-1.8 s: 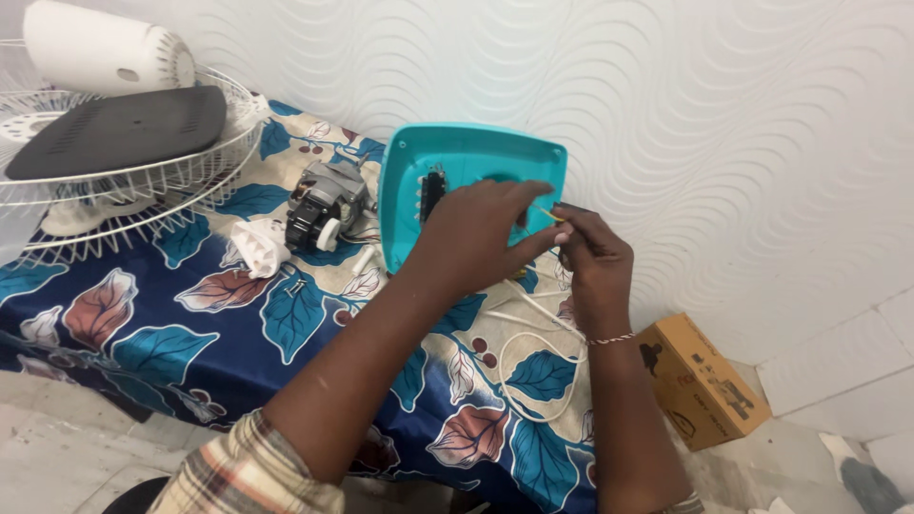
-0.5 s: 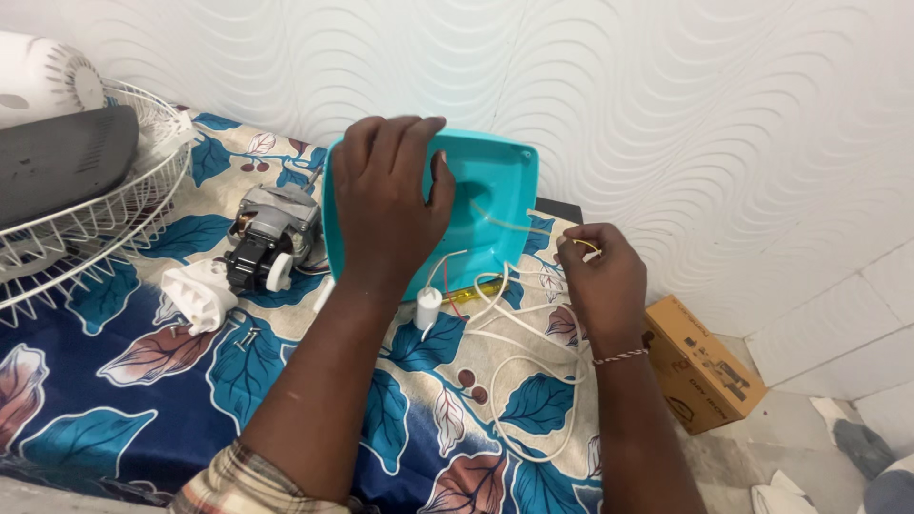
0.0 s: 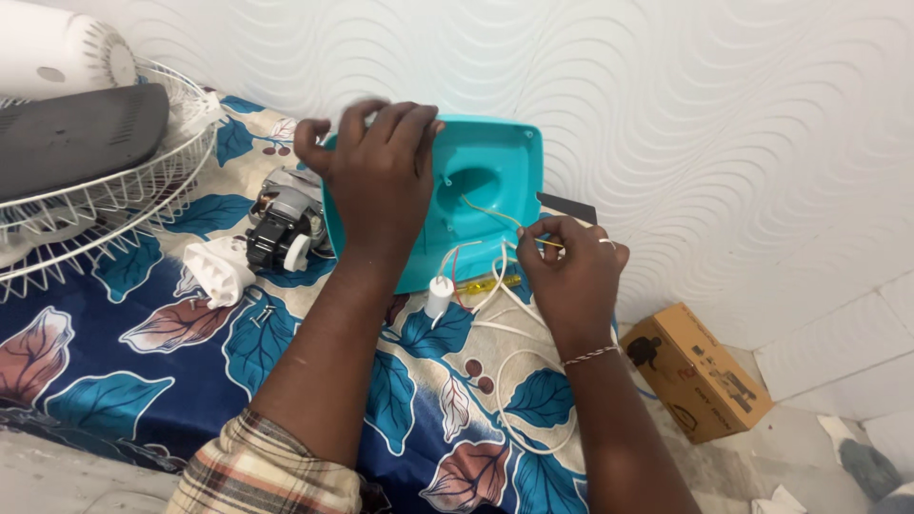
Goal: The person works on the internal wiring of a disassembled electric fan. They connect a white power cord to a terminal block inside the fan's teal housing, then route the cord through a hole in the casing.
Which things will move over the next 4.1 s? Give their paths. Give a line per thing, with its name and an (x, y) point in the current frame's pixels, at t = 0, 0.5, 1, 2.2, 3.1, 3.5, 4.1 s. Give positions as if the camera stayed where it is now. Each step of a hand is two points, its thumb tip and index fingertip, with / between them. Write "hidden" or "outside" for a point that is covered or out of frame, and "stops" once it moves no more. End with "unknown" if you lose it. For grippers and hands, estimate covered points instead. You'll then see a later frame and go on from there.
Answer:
white power cord with yellow lead: (498, 283) (494, 268) (495, 271) (486, 286) (483, 297) stops
left hand: (434, 122)/(428, 112) (416, 122)/(408, 118) (418, 128)/(410, 124) (412, 121)/(405, 112) (421, 127)/(416, 115) (429, 127)/(424, 115) (431, 125)/(425, 116)
right hand: (520, 235)/(531, 242) (514, 233)/(523, 237) (515, 239)/(513, 228) (493, 200)/(483, 183) (467, 201)/(481, 206) (480, 213)/(481, 204) (477, 195)/(483, 200)

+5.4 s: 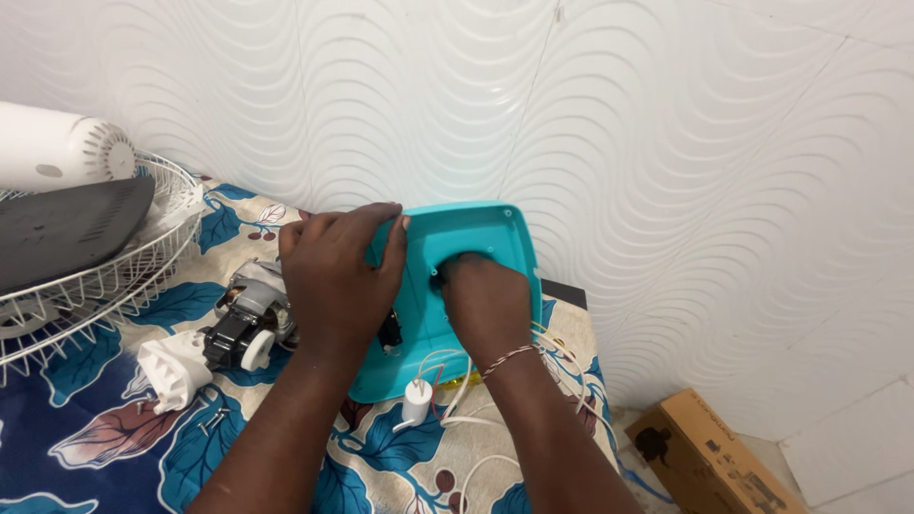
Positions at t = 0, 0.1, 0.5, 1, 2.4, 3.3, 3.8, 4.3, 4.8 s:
white power cord with yellow lead: (463, 385) (463, 386) (470, 364) (469, 366) (475, 377) (468, 389) (467, 388) (466, 387) (466, 378)
right hand: (440, 277)/(447, 281) (442, 278)/(446, 284) (459, 302)/(454, 279) (466, 260)/(466, 248) (462, 284)/(455, 281) (472, 285)/(452, 282) (471, 292)/(440, 279) (467, 300)/(442, 284) (451, 289)/(438, 270)

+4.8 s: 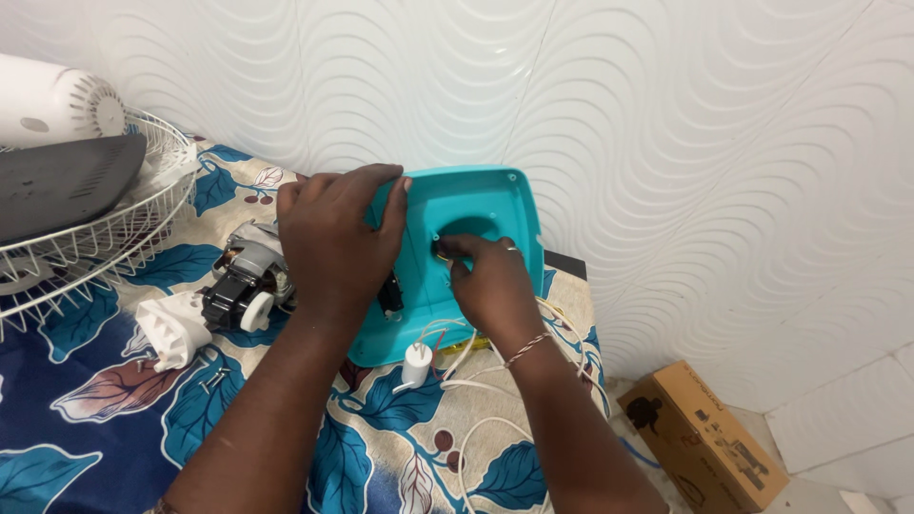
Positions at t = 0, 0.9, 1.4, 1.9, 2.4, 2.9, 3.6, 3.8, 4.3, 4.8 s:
white power cord with yellow lead: (466, 350) (461, 356) (460, 354) (466, 326) (463, 328) (452, 344) (459, 337) (461, 340) (455, 339) (454, 336)
left hand: (404, 183)/(395, 176) (394, 177)/(384, 170) (391, 180)/(382, 175) (381, 178)/(373, 173) (383, 178)/(373, 173) (388, 179)/(380, 174) (389, 180)/(378, 174) (389, 179)/(381, 174) (395, 181)/(384, 176) (386, 175)/(375, 170)
right hand: (452, 261)/(439, 241) (469, 254)/(449, 237) (450, 232)/(441, 234) (478, 239)/(481, 230) (459, 263)/(433, 251) (450, 266)/(430, 235) (448, 256)/(442, 251) (452, 248)/(446, 252) (449, 239)/(442, 238) (441, 233)/(433, 233)

